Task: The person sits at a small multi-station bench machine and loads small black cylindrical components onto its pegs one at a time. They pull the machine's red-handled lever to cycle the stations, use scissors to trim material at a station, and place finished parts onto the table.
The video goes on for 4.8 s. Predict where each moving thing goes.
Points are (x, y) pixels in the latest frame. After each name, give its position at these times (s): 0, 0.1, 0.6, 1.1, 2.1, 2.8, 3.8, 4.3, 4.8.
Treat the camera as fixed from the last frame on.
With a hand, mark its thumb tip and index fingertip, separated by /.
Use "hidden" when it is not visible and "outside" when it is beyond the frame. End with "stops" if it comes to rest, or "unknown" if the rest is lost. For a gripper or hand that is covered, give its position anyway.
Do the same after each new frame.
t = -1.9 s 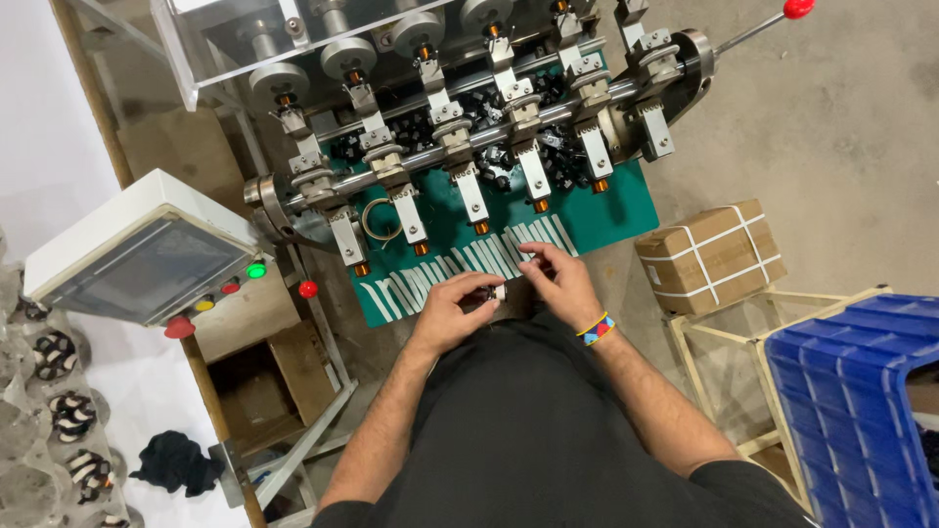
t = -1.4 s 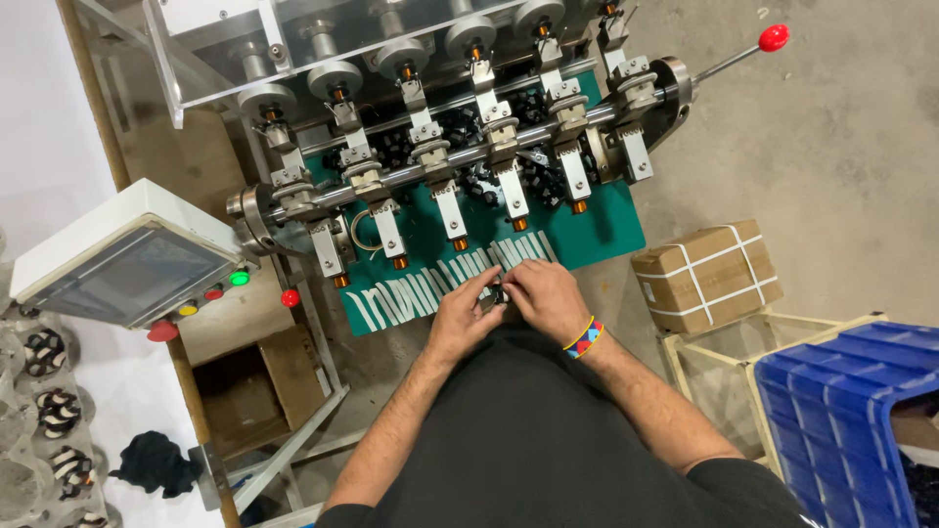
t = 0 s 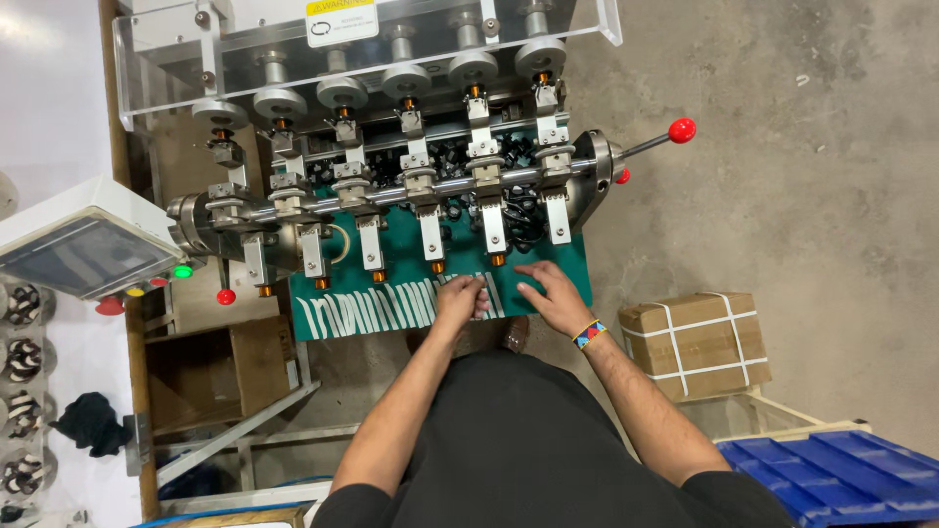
black bobbin with copper winding: (497, 260) (497, 260) (445, 326) (370, 297) (430, 298) (413, 314) (392, 315) (416, 331) (452, 323)
white tape strip: hidden hidden (480, 293) (480, 293) (480, 293) (480, 293) (401, 322) (419, 332) (457, 323)
left hand: (487, 270)/(490, 279) (504, 270)/(509, 277) (437, 338)/(439, 307) (372, 308)/(383, 287) (428, 312)/(424, 291) (417, 326)/(406, 303) (380, 326)/(389, 304) (398, 335)/(413, 317) (445, 341)/(446, 299)
right hand: (520, 286)/(518, 269) (509, 271)/(504, 260) (464, 305)/(465, 337) (397, 331)/(396, 342) (427, 341)/(432, 348) (475, 276)/(477, 275) (409, 339)/(413, 336) (425, 316)/(426, 299) (462, 322)/(460, 309)

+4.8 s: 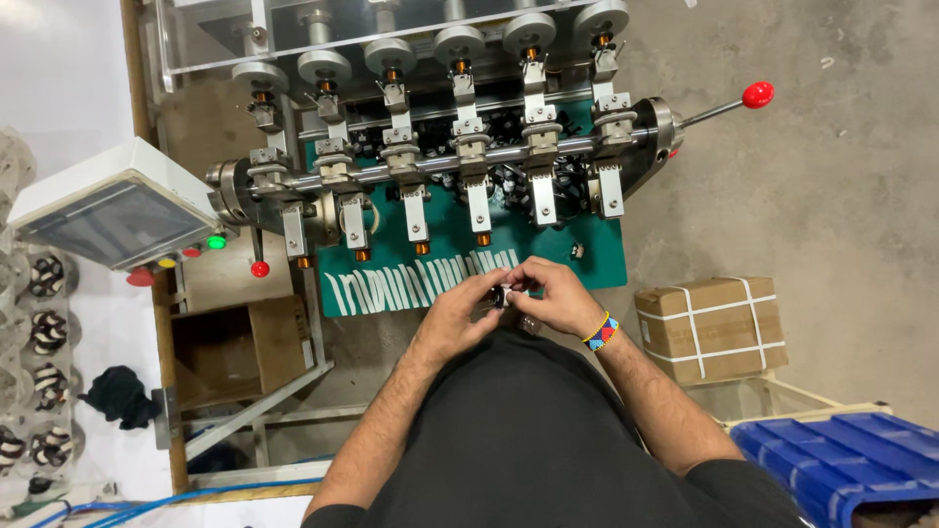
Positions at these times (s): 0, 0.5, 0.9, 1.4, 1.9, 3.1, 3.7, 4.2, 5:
black bobbin with copper winding: (500, 296) (526, 307) (531, 305) (509, 313) hidden (564, 264) stops
black bobbin with copper winding: (483, 239) (483, 239) (483, 239) (483, 239) (483, 239) (483, 241) (443, 303) (437, 274) (482, 272)
left hand: (499, 313)/(503, 269) (533, 321)/(538, 288) (539, 318)/(540, 292) (498, 306)/(504, 297) (479, 245)/(472, 223) (474, 277)/(467, 259) (439, 323)/(448, 290) (438, 291)/(438, 262) (477, 287)/(474, 263)
right hand: (512, 295)/(510, 282) (545, 293)/(549, 290) (551, 297)/(551, 290) (510, 323)/(507, 297) (540, 268)/(557, 255) (481, 234)/(473, 253) (462, 288)/(474, 319) (453, 322)/(450, 336) (483, 312)/(482, 324)

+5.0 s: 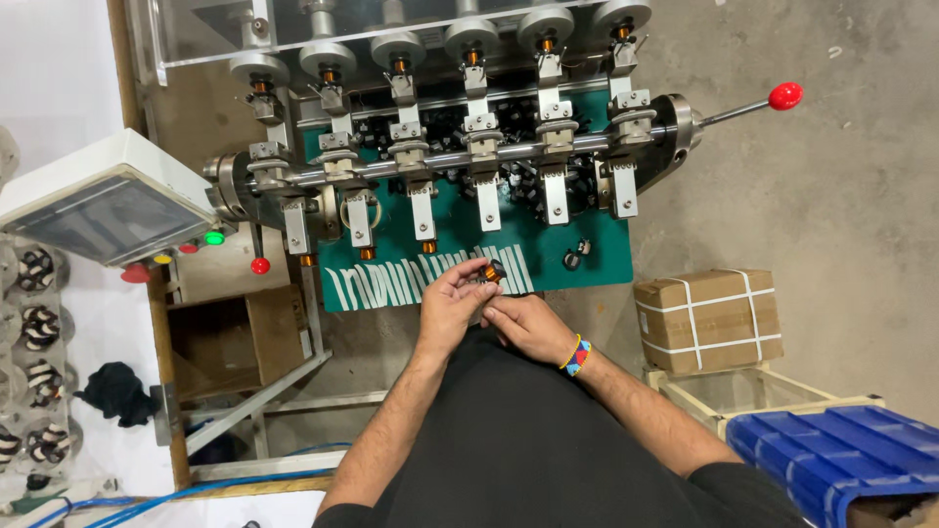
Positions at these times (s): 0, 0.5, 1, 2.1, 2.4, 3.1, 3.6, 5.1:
black bobbin with copper winding: (491, 271) (464, 289) (453, 296) (506, 290) (484, 273) (453, 287) (465, 292) hidden
white tape strip: (524, 268) (524, 268) (519, 270) (521, 309) (491, 298) (454, 295) (464, 289) hidden
left hand: (487, 287)/(483, 261) (466, 303)/(457, 278) (454, 310)/(448, 283) (504, 301)/(511, 277) (482, 289)/(482, 264) (430, 294)/(443, 277) (452, 314)/(459, 284) (405, 242)/(403, 235)
right hand: (492, 312)/(490, 324) (513, 247)/(513, 237) (512, 251)/(510, 231) (520, 292)/(524, 267) (512, 312)/(507, 320) (462, 291)/(463, 287) (475, 293)/(474, 279) (531, 265)/(537, 254)

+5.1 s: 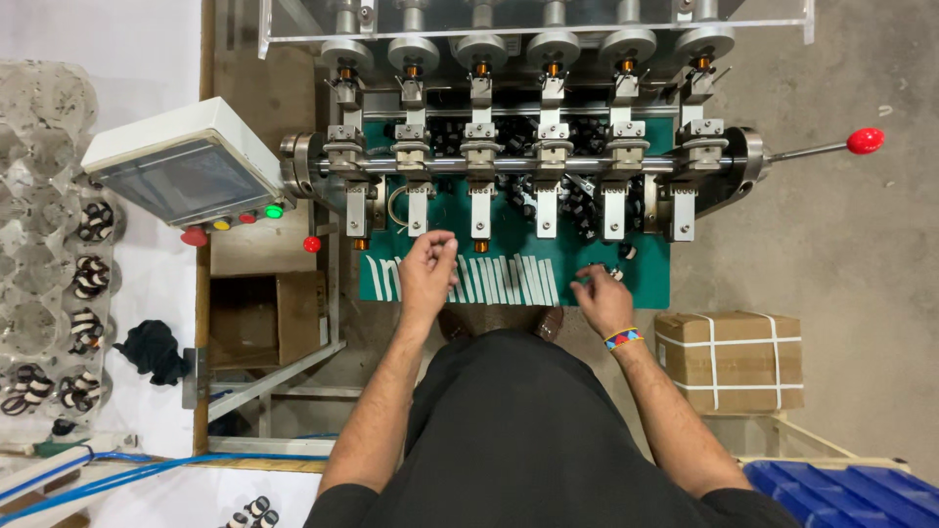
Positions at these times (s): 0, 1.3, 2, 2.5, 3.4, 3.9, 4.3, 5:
black bobbin with copper winding: (480, 245) (493, 301) (543, 287) (498, 284) (505, 294) (523, 299) (550, 302) (581, 290)
white tape strip: hidden (551, 281) (551, 281) (551, 281) (503, 332) (517, 301) (542, 302) hidden
left hand: (459, 241)/(457, 234) (481, 315)/(494, 288) (538, 304)/(538, 281) (501, 298)/(496, 274) (491, 314)/(504, 288) (509, 299)/(522, 287) (538, 313)/(538, 271) (452, 243)/(444, 238)
right hand: (574, 280)/(581, 270) (504, 286)/(505, 319) (560, 298)/(561, 302) (539, 287)/(541, 271) (507, 305)/(514, 285) (541, 305)/(540, 301) (561, 311)/(555, 290) (562, 293)/(573, 281)

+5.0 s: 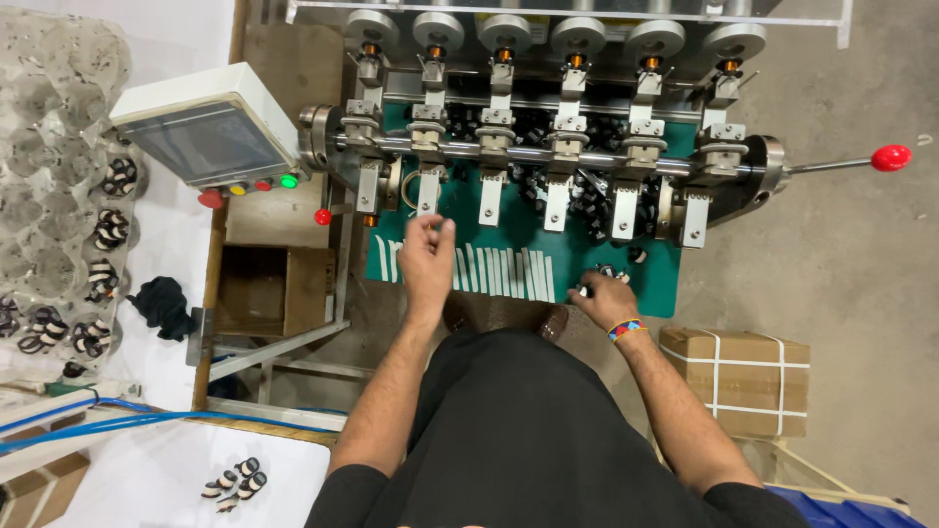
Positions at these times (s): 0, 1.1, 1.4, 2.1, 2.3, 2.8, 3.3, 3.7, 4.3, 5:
black bobbin with copper winding: (585, 290) (597, 274) stops
black bobbin with copper winding: hidden (431, 287) (460, 273) (534, 275) (502, 268) (475, 291) (468, 284) (506, 290) (525, 290) (554, 299)
white tape strip: hidden hidden hidden hidden (550, 274) (550, 274) (523, 297) (496, 319) (520, 291) (551, 299)
left hand: (460, 230)/(452, 224) (415, 297)/(425, 267) (455, 286)/(465, 263) (527, 285)/(526, 263) (505, 283)/(499, 262) (474, 304)/(471, 282) (471, 297)/(467, 265) (487, 306)/(501, 282) (507, 287)/(524, 279) (545, 314)/(544, 255)
right hand: (566, 291)/(579, 280) (448, 277)/(445, 303) (478, 285)/(467, 312) (516, 306)/(510, 320) (528, 300)/(529, 288) (546, 261)/(546, 247) (506, 303)/(509, 298) (505, 298)/(513, 282) (540, 295)/(543, 288) (559, 319)/(560, 288)

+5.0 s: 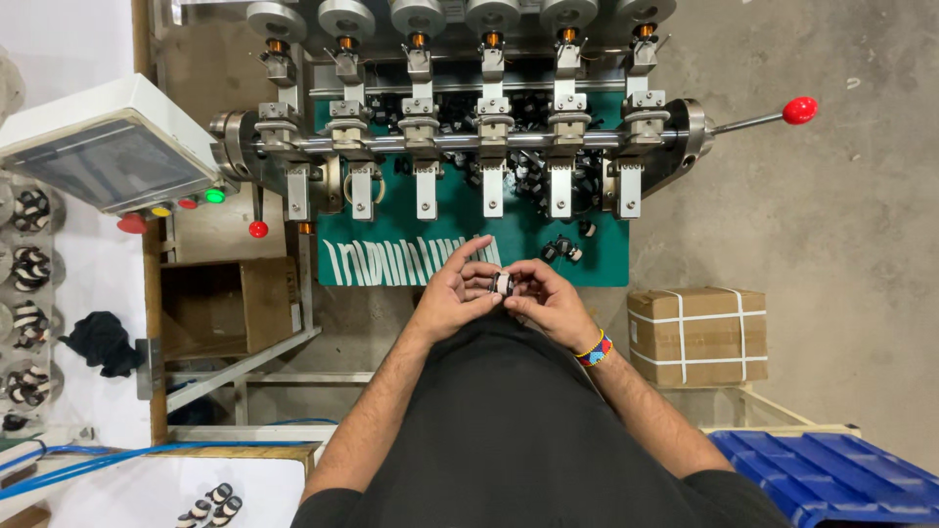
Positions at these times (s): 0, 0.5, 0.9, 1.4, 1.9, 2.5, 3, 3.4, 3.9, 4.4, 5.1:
black bobbin with copper winding: (503, 283) (501, 275) (512, 259) (524, 242) stops
black bobbin with copper winding: (305, 227) (305, 227) (305, 227) (305, 227) (349, 289) (430, 290) (442, 261) (418, 289) (413, 280) (428, 274) (401, 258)
white tape strip: hidden hidden hidden hidden hidden hidden (493, 257) (493, 257) (489, 268) (417, 311) (420, 273)
left hand: (494, 300)/(488, 241) (457, 283)/(447, 249) (309, 202)/(301, 194) (338, 248)/(343, 245) (346, 303)/(349, 275) (423, 294)/(434, 271) (445, 276)/(440, 252) (423, 300)/(416, 276) (420, 294)/(415, 269) (421, 295)/(432, 270) (411, 274)/(409, 249)
right hand: (509, 302)/(507, 272) (492, 283)/(497, 268) (511, 242)/(532, 230) (314, 231)/(316, 230) (373, 269)/(378, 303) (445, 274)/(445, 278) (459, 291)/(457, 295) (486, 240)/(488, 221) (478, 267)/(478, 262) (439, 284)/(445, 264) (432, 300)/(430, 306)

